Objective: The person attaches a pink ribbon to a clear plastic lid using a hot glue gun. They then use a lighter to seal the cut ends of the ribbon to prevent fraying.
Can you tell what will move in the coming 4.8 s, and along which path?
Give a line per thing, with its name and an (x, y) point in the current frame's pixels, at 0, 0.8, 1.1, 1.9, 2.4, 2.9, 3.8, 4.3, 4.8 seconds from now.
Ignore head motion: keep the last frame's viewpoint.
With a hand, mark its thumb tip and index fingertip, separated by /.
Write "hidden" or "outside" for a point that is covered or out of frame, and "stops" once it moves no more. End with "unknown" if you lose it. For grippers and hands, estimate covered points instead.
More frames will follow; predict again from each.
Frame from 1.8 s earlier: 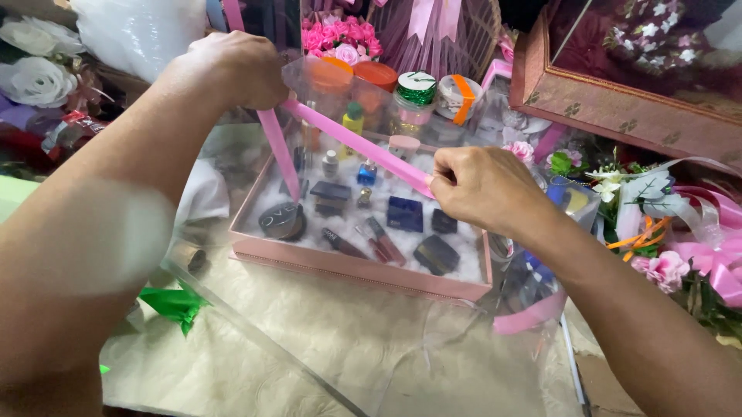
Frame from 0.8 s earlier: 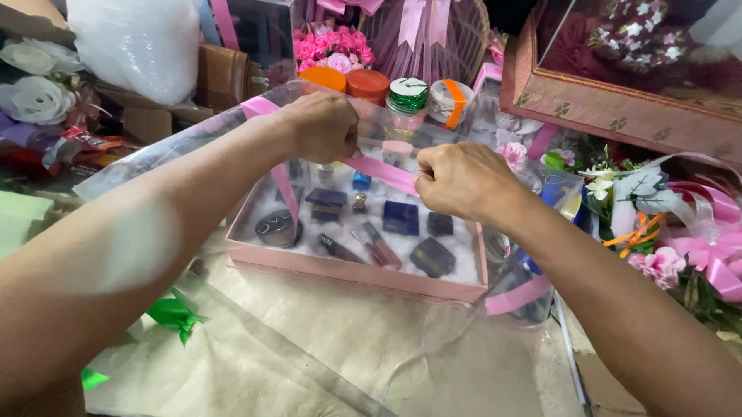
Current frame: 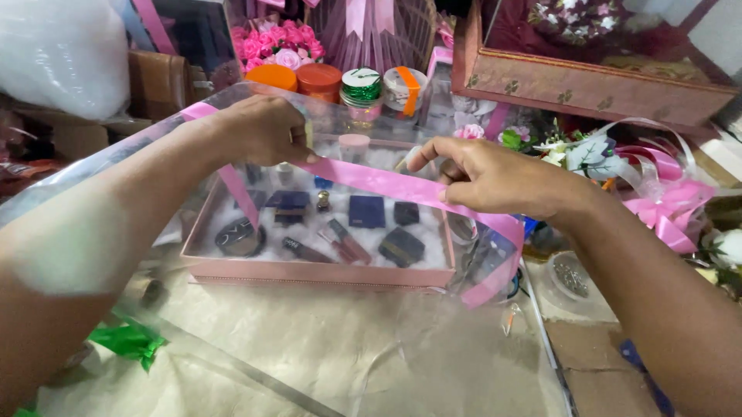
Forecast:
clear plastic box lid: (284, 232) (297, 232) (297, 234) (322, 233) (313, 245) (368, 190) (399, 181) (411, 196) (394, 192)
pink satin ribbon strip: (371, 180) (410, 183) (414, 195) (389, 168) (376, 180) (493, 144) (466, 177) (475, 189) (469, 187)
left hand: (313, 157)/(299, 154) (316, 170)/(276, 157) (311, 165)/(278, 154) unknown
right hand: (452, 195)/(417, 177) (537, 203)/(504, 180) (548, 236)/(523, 196) (574, 154)/(542, 142) (590, 175)/(516, 169) (684, 224)/(592, 174) (641, 304)/(588, 255) unknown

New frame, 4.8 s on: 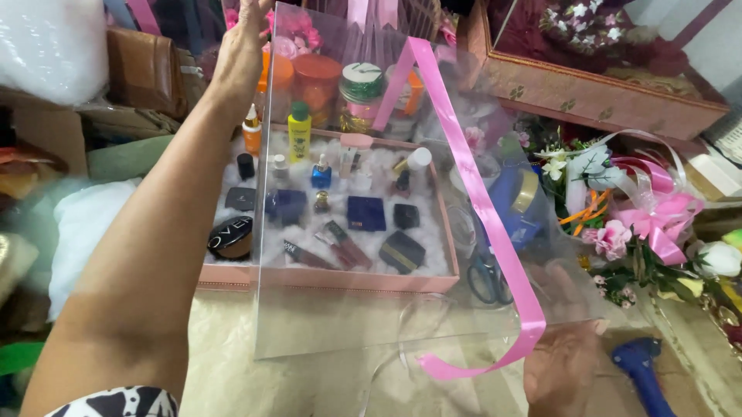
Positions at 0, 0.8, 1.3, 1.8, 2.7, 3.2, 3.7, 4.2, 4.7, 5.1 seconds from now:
clear plastic box lid: (400, 197) (419, 205) (386, 203) (368, 203) (411, 198) (427, 194) (402, 194) (366, 199) (361, 197) (369, 194)
pink satin ribbon strip: (478, 195) (505, 201) (485, 211) (501, 222) (511, 223) (508, 207) (485, 200) (424, 204) stops
left hand: outside (358, 388)/(361, 280) (241, 306)/(244, 210) (468, 381)/(489, 338) (471, 345)/(472, 328) (457, 337)/(447, 305) (463, 350)/(455, 316) (445, 324)/(446, 327) (454, 324)/(445, 336) (459, 335)/(449, 343)

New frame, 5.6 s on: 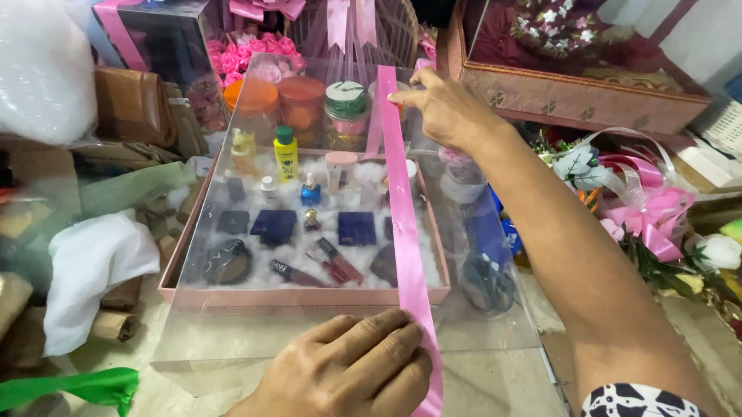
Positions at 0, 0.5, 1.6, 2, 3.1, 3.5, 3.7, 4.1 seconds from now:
clear plastic box lid: (345, 214) (344, 215) (344, 215) (356, 204) (347, 202) (352, 206) (379, 209) (358, 208)
pink satin ribbon strip: (403, 214) (401, 215) (405, 226) (431, 223) (358, 193) (383, 215) (430, 221) (429, 222)
left hand: (424, 350)/(414, 362) (423, 341)/(409, 364) (420, 362)/(411, 369) (413, 362)/(411, 364) (308, 363)/(321, 341) (315, 389)/(357, 367) (380, 375)/(402, 362) (394, 384)/(403, 375)
right hand: (446, 103)/(392, 98) (433, 149)/(392, 145) (453, 256)/(408, 251) (582, 252)/(555, 228) (488, 275)/(492, 272) (441, 296)/(445, 255) (431, 293)/(445, 260) (426, 294)/(447, 255)

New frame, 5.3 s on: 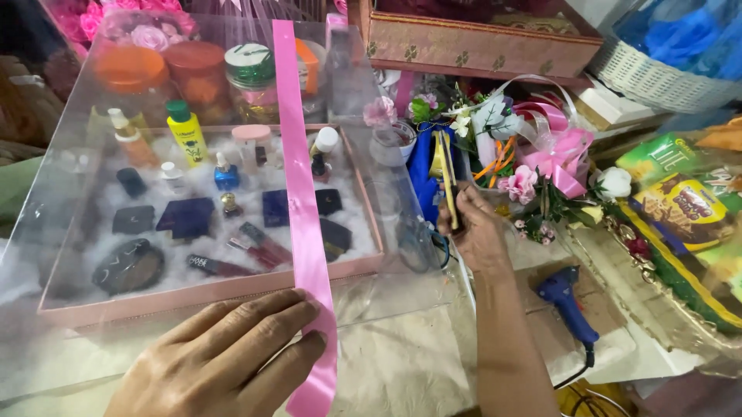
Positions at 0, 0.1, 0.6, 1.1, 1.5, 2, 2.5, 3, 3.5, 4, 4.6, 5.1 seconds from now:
clear plastic box lid: (238, 180) (234, 180) (223, 182) (215, 193) (210, 195) (199, 202) (204, 202) (208, 203) stops
pink satin ribbon strip: (298, 180) (298, 180) (296, 179) (295, 189) (289, 193) (285, 196) (281, 196) (272, 190) stops
yellow craft knife: (448, 183) (443, 185) (446, 181) (445, 180) (438, 173) (448, 179) (427, 128) (374, 142) (372, 136) (376, 134) (369, 136) (367, 132)
left hand: (305, 356)/(311, 346) (303, 351)/(309, 346) (305, 351)/(310, 346) (305, 345)/(309, 347) (304, 351)/(307, 350) (303, 351)/(303, 352) (316, 348)/(306, 355) (307, 349)/(304, 368) stops
right hand: (459, 194)/(443, 188) (450, 200)/(440, 191) (450, 200)/(447, 172) (450, 198)/(444, 187) (444, 201)/(440, 194) (456, 196)/(456, 210) (448, 157)/(437, 143) (413, 160)/(387, 133) (407, 157)/(383, 129) (411, 154)/(389, 127) (404, 153)/(381, 129) (406, 153)/(380, 125)

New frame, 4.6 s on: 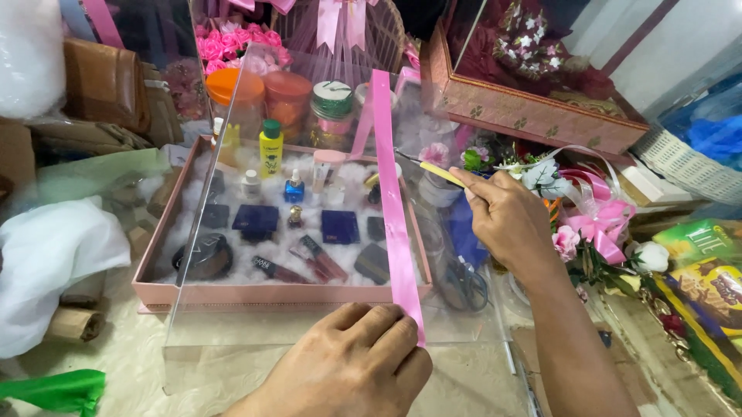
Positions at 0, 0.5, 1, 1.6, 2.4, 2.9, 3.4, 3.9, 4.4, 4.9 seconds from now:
right hand: (472, 194)/(454, 170) (473, 194)/(456, 167) (478, 188)/(466, 161) (475, 196)/(457, 172) (474, 191)/(464, 165) (470, 191)/(465, 165) (472, 189)/(466, 164) (473, 186)/(466, 161) (477, 195)/(465, 171) (472, 191)/(458, 169)

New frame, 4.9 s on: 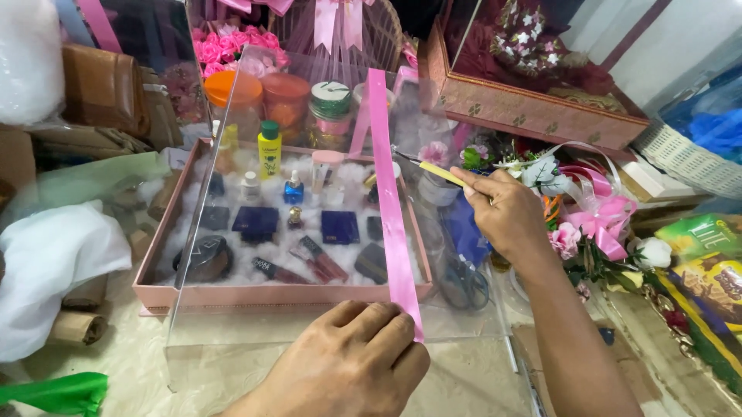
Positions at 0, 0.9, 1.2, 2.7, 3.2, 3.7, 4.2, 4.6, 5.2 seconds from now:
yellow craft knife: (443, 174) (445, 163) (445, 158) (502, 151) (490, 176) (508, 220) (481, 270) (477, 276) (482, 280)
right hand: (470, 190)/(456, 168) (472, 182)/(462, 158) (474, 174)/(464, 153) (511, 182)/(506, 164) (514, 192)/(502, 177) (532, 240)/(520, 217) (520, 280)/(491, 265) (513, 284)/(489, 270) (519, 287)/(494, 273)

